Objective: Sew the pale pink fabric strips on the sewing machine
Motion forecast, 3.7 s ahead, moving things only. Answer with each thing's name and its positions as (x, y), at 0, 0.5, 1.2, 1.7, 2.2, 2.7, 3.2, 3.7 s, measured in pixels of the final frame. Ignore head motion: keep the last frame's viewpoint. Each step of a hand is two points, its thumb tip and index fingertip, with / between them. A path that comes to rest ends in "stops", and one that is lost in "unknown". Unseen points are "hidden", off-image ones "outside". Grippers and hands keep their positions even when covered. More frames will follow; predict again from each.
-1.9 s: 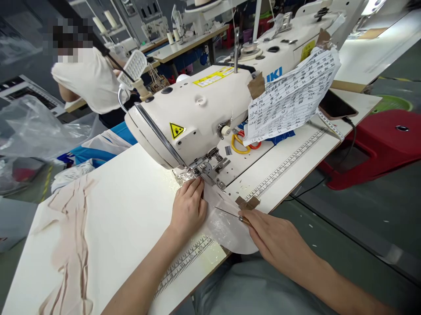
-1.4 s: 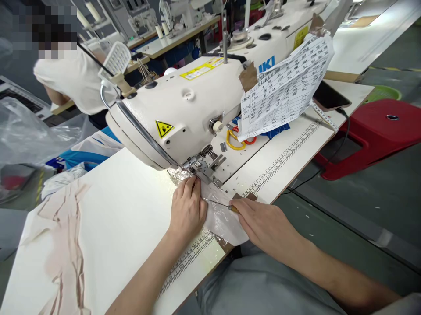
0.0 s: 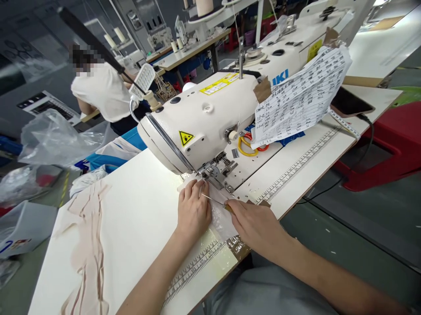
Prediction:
wooden-handled awl: (224, 206) (239, 203) (252, 195) (252, 195) (250, 195) (230, 199) hidden hidden
pale pink fabric strip: (219, 213) (225, 208) (222, 199) (219, 194) (194, 185) (180, 180) (176, 178) (177, 175)
left hand: (204, 198)/(209, 184) (215, 203)/(217, 189) (220, 206)/(218, 190) (220, 206)/(218, 190) (219, 204)/(217, 188) (211, 197)/(212, 186) stops
right hand: (238, 213)/(230, 211) (246, 209)/(237, 206) (254, 199)/(247, 194) (254, 200)/(247, 194) (253, 200)/(246, 192) (234, 205)/(226, 197) (223, 206)/(215, 199) (221, 204)/(215, 196)

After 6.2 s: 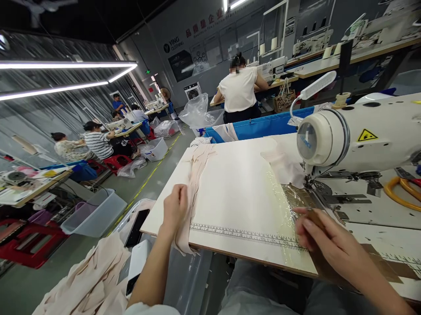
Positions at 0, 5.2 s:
pale pink fabric strip: (190, 197) (350, 259)
left hand: (184, 190)/(186, 191) (319, 218)/(320, 203)

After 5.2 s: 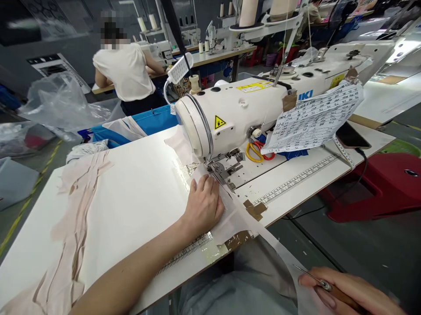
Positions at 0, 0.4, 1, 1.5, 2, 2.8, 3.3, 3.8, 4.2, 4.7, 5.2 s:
wooden-handled awl: hidden hidden (281, 238) (265, 225) (265, 235) (268, 239) (269, 238) (278, 247) (243, 257) (226, 189) (220, 187)
pale pink fabric strip: (242, 219) (238, 211) (231, 198) (227, 193) (233, 207) (233, 212) (232, 208) (237, 210) (224, 219) (212, 188) (210, 188)
left hand: (220, 197)/(219, 182) (219, 195)/(219, 181) (219, 195)/(218, 182) (213, 190)/(214, 179) (210, 190)/(214, 182) (215, 191)/(215, 179) (218, 195)/(218, 182) (213, 188)/(216, 179) (204, 179)/(209, 180) (208, 177)/(208, 179) (207, 177)/(207, 176)

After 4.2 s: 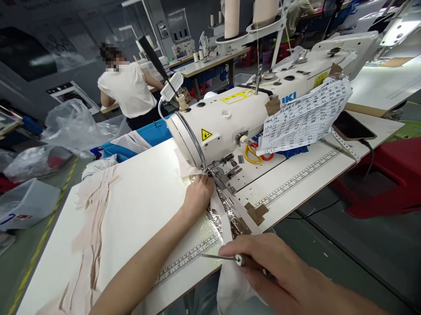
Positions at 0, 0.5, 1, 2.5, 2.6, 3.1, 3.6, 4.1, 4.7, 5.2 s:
wooden-handled awl: (239, 260) (226, 193) (221, 192) (288, 249) (283, 252) (282, 233) (261, 235) (252, 214) (243, 207) (236, 202)
pale pink fabric strip: (224, 224) (213, 194) (211, 194) (242, 213) (242, 213) (245, 215) (243, 234) (243, 232) (237, 229) (231, 226)
left hand: (206, 185)/(211, 185) (208, 183)/(209, 185) (208, 183)/(208, 182) (210, 190)/(218, 188) (210, 194)/(218, 187) (206, 196)/(218, 186) (205, 196)/(218, 185) (204, 191)/(217, 185) (206, 191)/(217, 186) (209, 193)/(218, 188)
right hand: (246, 262)/(220, 254) (231, 198)/(226, 192) (226, 195)/(222, 192) (291, 255)/(275, 251) (287, 255)/(271, 251) (277, 238)/(269, 238) (257, 241)/(248, 244) (251, 220)/(253, 231) (245, 213)/(240, 218) (238, 206)/(233, 212)

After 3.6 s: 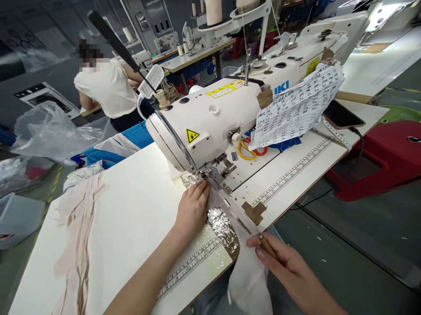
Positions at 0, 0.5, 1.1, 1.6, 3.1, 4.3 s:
wooden-handled awl: (261, 237) (250, 216) (240, 209) (232, 203) (228, 199) (219, 194)
pale pink fabric strip: (242, 236) (242, 235) (236, 232) (229, 229) (215, 213) (209, 209)
left hand: (200, 199)/(213, 186) (198, 194)/(212, 186) (200, 194)/(212, 188) (204, 196)/(213, 190) (198, 185)/(203, 184) (199, 184)/(202, 185)
right hand: (257, 244)/(248, 247) (250, 222)/(252, 234) (243, 215)/(238, 221) (234, 209)/(230, 215) (232, 205)/(226, 198) (224, 197)/(217, 191)

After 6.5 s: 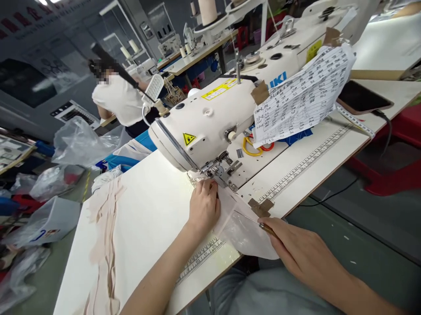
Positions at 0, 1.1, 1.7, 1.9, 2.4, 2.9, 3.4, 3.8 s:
wooden-handled awl: (262, 225) (251, 213) (243, 211) (240, 210) (232, 203) (233, 206) (249, 197) (249, 197)
pale pink fabric strip: (240, 224) (239, 222) (238, 220) (237, 221) (232, 216) (232, 216) (232, 203) (230, 199)
left hand: (212, 196)/(218, 186) (216, 198)/(218, 183) (222, 205)/(223, 186) (223, 206)/(224, 188) (217, 199)/(217, 184) (221, 201)/(221, 187) (224, 202)/(222, 188) (224, 204)/(222, 189)
right hand: (276, 232)/(260, 225) (264, 219)/(251, 210) (257, 215)/(243, 209) (254, 215)/(241, 209) (245, 209)/(236, 205) (246, 213)/(237, 210) (254, 203)/(246, 198) (254, 204)/(246, 198)

